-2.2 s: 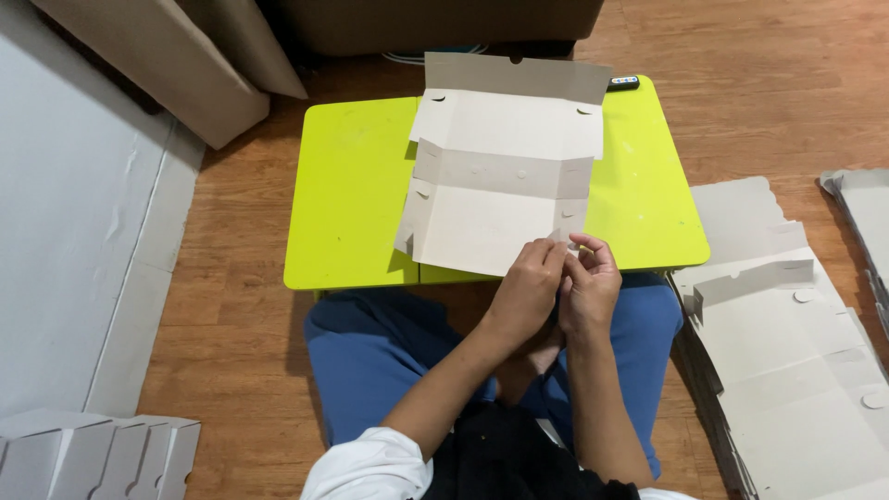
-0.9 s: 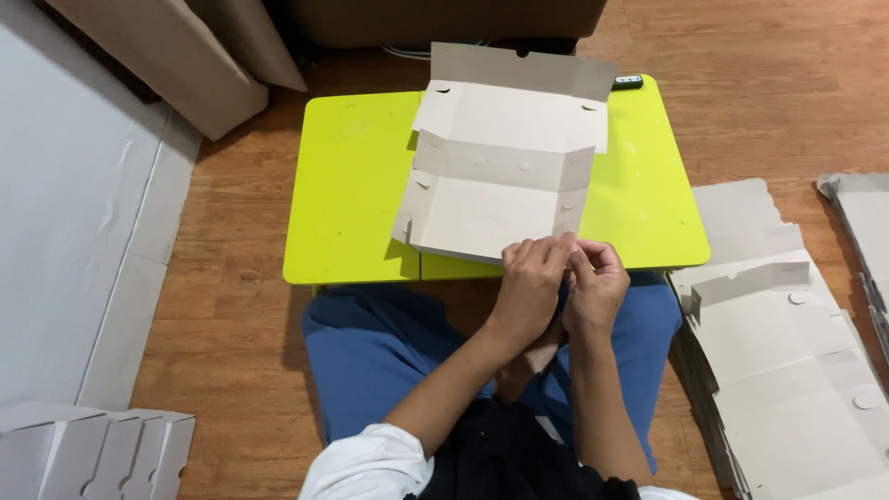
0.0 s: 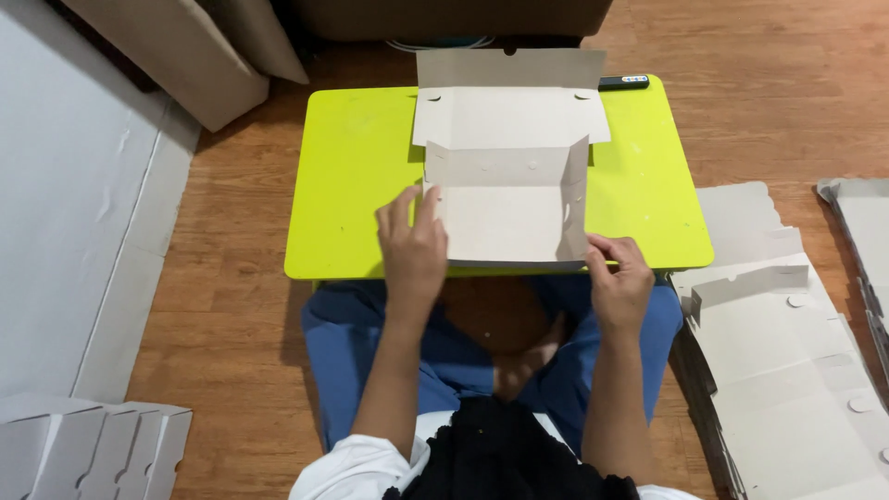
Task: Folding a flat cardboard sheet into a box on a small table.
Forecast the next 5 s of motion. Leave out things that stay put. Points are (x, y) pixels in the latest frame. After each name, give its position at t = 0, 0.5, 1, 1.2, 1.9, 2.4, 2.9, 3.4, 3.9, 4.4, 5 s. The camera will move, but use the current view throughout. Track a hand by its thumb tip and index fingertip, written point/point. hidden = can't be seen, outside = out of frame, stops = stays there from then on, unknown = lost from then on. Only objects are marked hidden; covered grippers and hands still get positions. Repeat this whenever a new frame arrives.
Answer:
white cardboard box blank: (507, 167) (514, 169) (528, 172) (529, 171) (548, 165) (546, 165) (547, 162) (548, 161) (545, 161) (533, 157) (530, 159)
left hand: (441, 223)/(443, 191) (473, 252)/(475, 242) (487, 260)/(484, 243) (493, 259)/(493, 242) (511, 237)/(514, 218) (520, 241)/(515, 218) (522, 250)/(515, 223) (520, 249)/(515, 222) (518, 246)/(511, 219) (510, 244)/(506, 215) (499, 245)/(496, 217)
right hand: (588, 248)/(590, 235) (493, 251)/(502, 232) (509, 257)/(502, 249) (519, 257)/(510, 247) (534, 268)/(551, 234) (528, 270)/(547, 234) (527, 269)/(548, 232) (525, 268)/(545, 233) (521, 266)/(540, 229) (517, 262)/(526, 221) (505, 259)/(501, 223)

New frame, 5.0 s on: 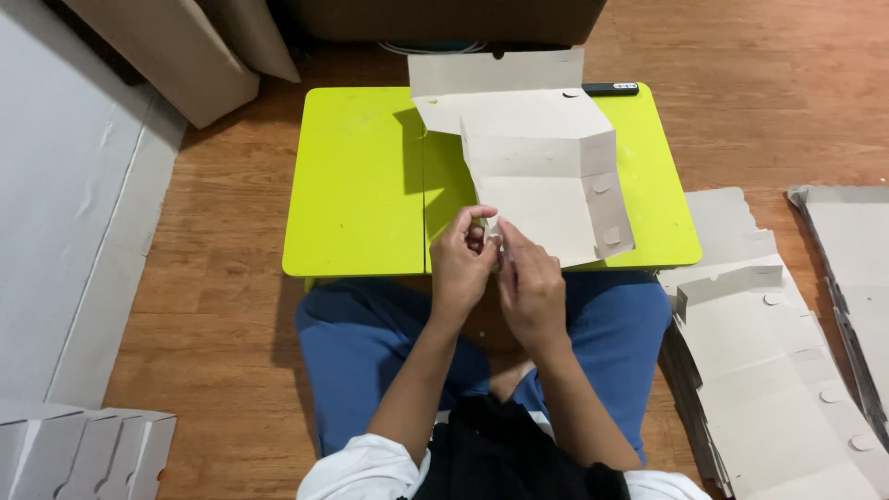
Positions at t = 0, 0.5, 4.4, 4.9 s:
right hand: (503, 254)/(500, 219) (498, 251)/(497, 223) (466, 272)/(458, 260) (465, 271)/(459, 259)

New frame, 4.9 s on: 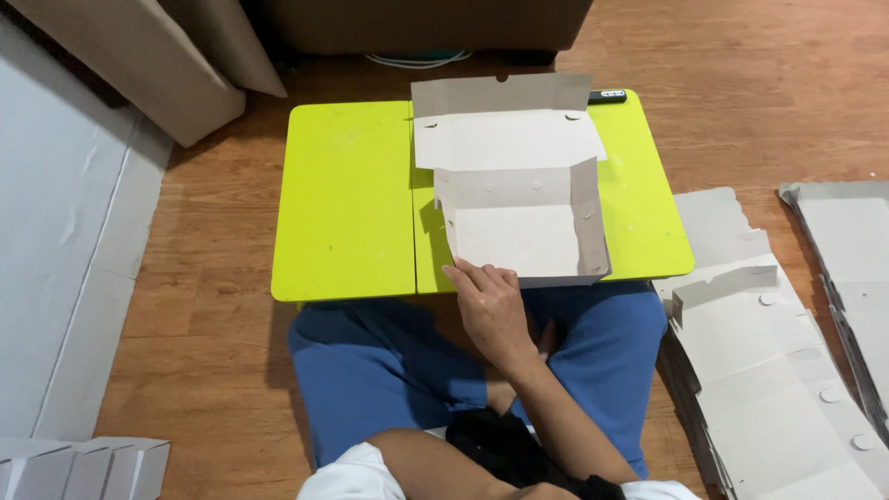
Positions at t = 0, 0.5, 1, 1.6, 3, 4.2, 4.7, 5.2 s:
right hand: (453, 285)/(446, 273) (607, 206)/(609, 194) (596, 169)/(587, 164) (588, 181)/(585, 170) (586, 177)/(583, 178) (590, 196)/(596, 192) (583, 210)/(591, 187) (580, 206)/(575, 190)

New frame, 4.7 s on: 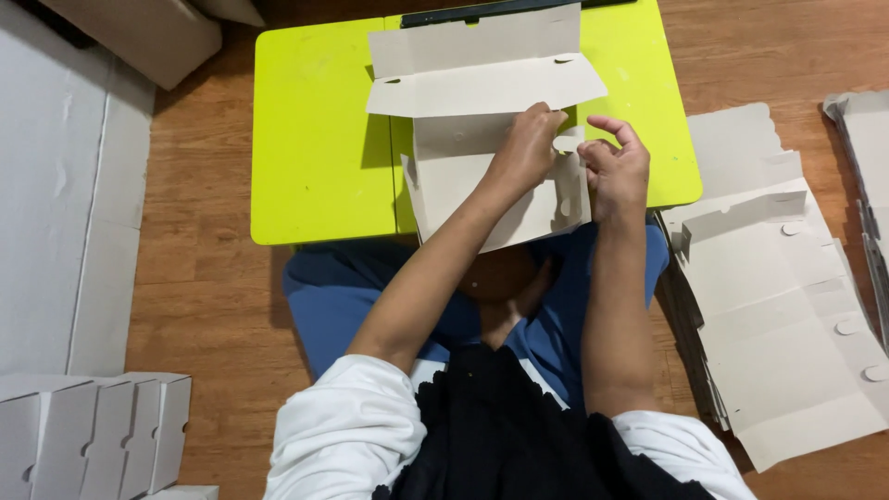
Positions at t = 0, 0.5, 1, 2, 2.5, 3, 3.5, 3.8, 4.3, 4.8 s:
left hand: (539, 138)/(558, 137) (538, 143)/(560, 130) (545, 148)/(562, 123) (542, 143)/(554, 128) (550, 143)/(557, 129) (556, 149)/(564, 133) (572, 159)/(574, 147) (590, 163)/(579, 97) (381, 161)/(357, 124) (415, 172)/(399, 132)
right hand: (583, 148)/(594, 121) (579, 143)/(573, 125) (557, 143)/(566, 124) (561, 142)/(564, 123) (562, 139)/(565, 120) (569, 134)/(575, 112) (583, 127)/(579, 129) (563, 135)/(569, 118) (572, 137)/(574, 122) (556, 111)/(558, 93)

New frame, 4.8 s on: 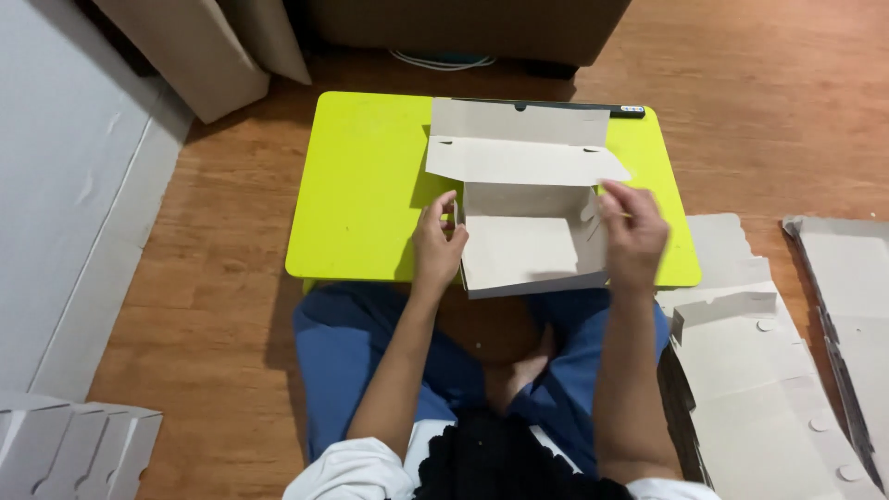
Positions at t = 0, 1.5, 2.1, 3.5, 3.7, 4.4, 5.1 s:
white cardboard box blank: (528, 197) (543, 229) (538, 231) (533, 225) (530, 222) (530, 223) (538, 217)
left hand: (463, 230)/(453, 194) (480, 243)/(478, 233) (489, 250)/(479, 239) (478, 245)/(465, 238) (473, 244)/(463, 235) (473, 244)/(460, 234) (481, 240)/(471, 221)
right hand: (600, 196)/(602, 183) (508, 258)/(506, 229) (504, 258)/(499, 223) (488, 252)/(483, 224) (483, 255)/(476, 226) (483, 260)/(476, 232) (505, 247)/(508, 218)

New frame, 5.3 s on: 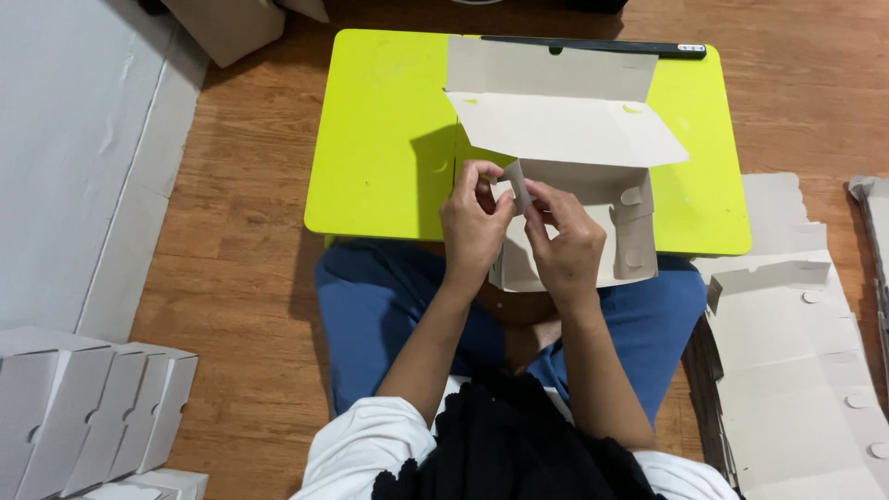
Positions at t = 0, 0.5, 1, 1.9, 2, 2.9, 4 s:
white cardboard box blank: (571, 172) (568, 173) (571, 175) (568, 177) (568, 176) (565, 176) (569, 129)
left hand: (507, 196)/(497, 175) (509, 197)/(501, 174) (509, 197)/(501, 176) (503, 192)/(499, 175) (502, 189)/(488, 173) (456, 142)/(458, 139) (500, 148)/(487, 88)
right hand: (528, 205)/(529, 179) (529, 209)/(535, 174) (520, 213)/(528, 173) (512, 214)/(518, 160) (511, 215)/(518, 153) (673, 151)/(681, 132) (638, 161)/(664, 127)

